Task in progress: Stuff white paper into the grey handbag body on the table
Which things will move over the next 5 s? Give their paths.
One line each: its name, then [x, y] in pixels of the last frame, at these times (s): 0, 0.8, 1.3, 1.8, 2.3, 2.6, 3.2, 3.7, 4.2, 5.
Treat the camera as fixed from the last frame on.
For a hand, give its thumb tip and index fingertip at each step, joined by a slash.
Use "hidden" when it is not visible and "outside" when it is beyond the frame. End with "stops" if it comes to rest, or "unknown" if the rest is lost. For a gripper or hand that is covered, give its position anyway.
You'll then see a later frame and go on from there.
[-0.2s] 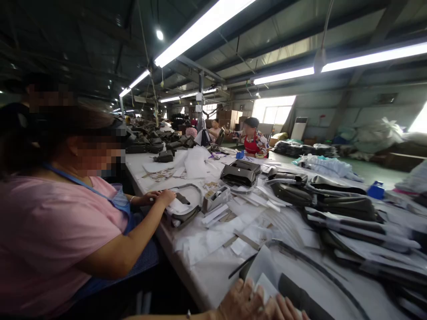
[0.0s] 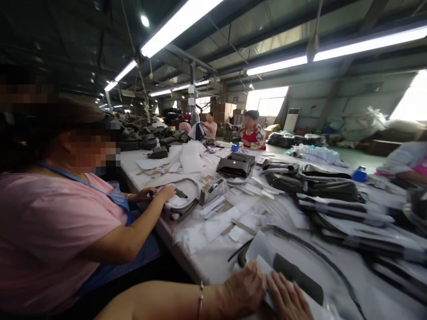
grey handbag wrapped in white paper: [294, 284] [302, 285] [299, 282] [294, 274] [298, 270] [298, 271] [320, 305] [316, 305] stops
left hand: [262, 286]/[266, 274] [262, 275]/[274, 269] [253, 275]/[269, 272] [253, 271]/[261, 260] [251, 270]/[258, 259] [249, 271]/[258, 260] [277, 294]/[290, 291] [285, 308]/[295, 301] [284, 306]/[294, 300] [293, 306]/[302, 299]

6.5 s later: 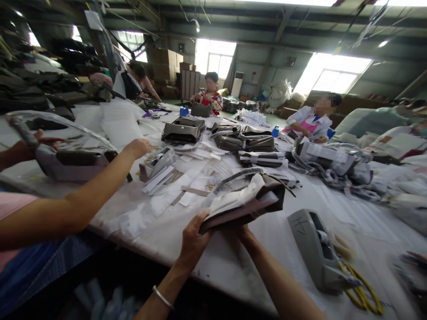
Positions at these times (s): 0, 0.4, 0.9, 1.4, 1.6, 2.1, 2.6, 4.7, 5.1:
grey handbag wrapped in white paper: [243, 203] [248, 209] [248, 226] [247, 225] [248, 225] [247, 225] [248, 227] [248, 227] [249, 231]
left hand: [211, 224]/[210, 213] [218, 225]/[225, 213] [222, 235]/[229, 228] [223, 234]/[228, 228] [222, 233]/[229, 227] [223, 234]/[229, 227] [214, 237]/[223, 224] [223, 241]/[222, 245] [223, 242]/[224, 246]
right hand: [224, 209]/[223, 204] [215, 238]/[211, 240] [214, 303]/[223, 317] [233, 225]/[224, 219] [229, 221]/[227, 225] [226, 215]/[222, 215] [224, 230]/[219, 231] unknown

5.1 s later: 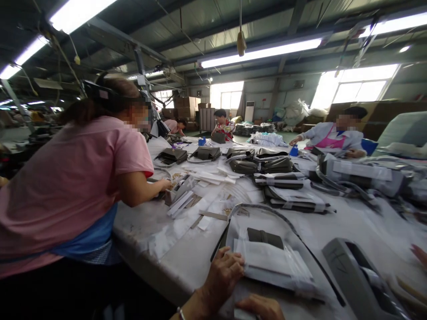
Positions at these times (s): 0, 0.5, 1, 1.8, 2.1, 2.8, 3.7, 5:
left hand: [241, 266]/[243, 272] [242, 264]/[241, 265] [239, 248]/[240, 256] [247, 263]/[249, 259] [248, 260]/[248, 261] [243, 262]/[250, 252] [245, 264]/[250, 254] [244, 266]/[250, 254]
right hand: outside/[232, 313] [244, 241]/[243, 247] [244, 238]/[244, 243] [244, 239]/[247, 243] [245, 235]/[248, 238] [426, 294]/outside outside [244, 226]/[240, 212]

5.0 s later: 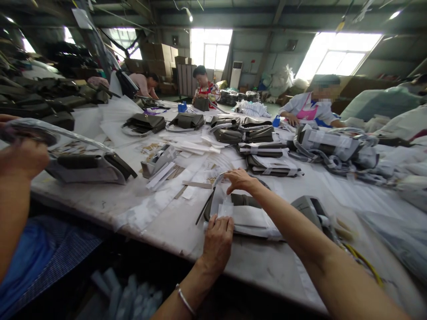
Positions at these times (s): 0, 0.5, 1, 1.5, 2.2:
grey handbag wrapped in white paper: [244, 214] [244, 226] [245, 239] [244, 236] [242, 243]
left hand: [227, 230]/[232, 219] [240, 230]/[231, 229] [228, 231]/[225, 214] [229, 218]/[228, 210] [222, 203]/[226, 200]
right hand: [227, 195]/[223, 183] [226, 208]/[226, 205] [226, 218]/[224, 207] [227, 217]/[227, 207] [232, 216]/[231, 211]

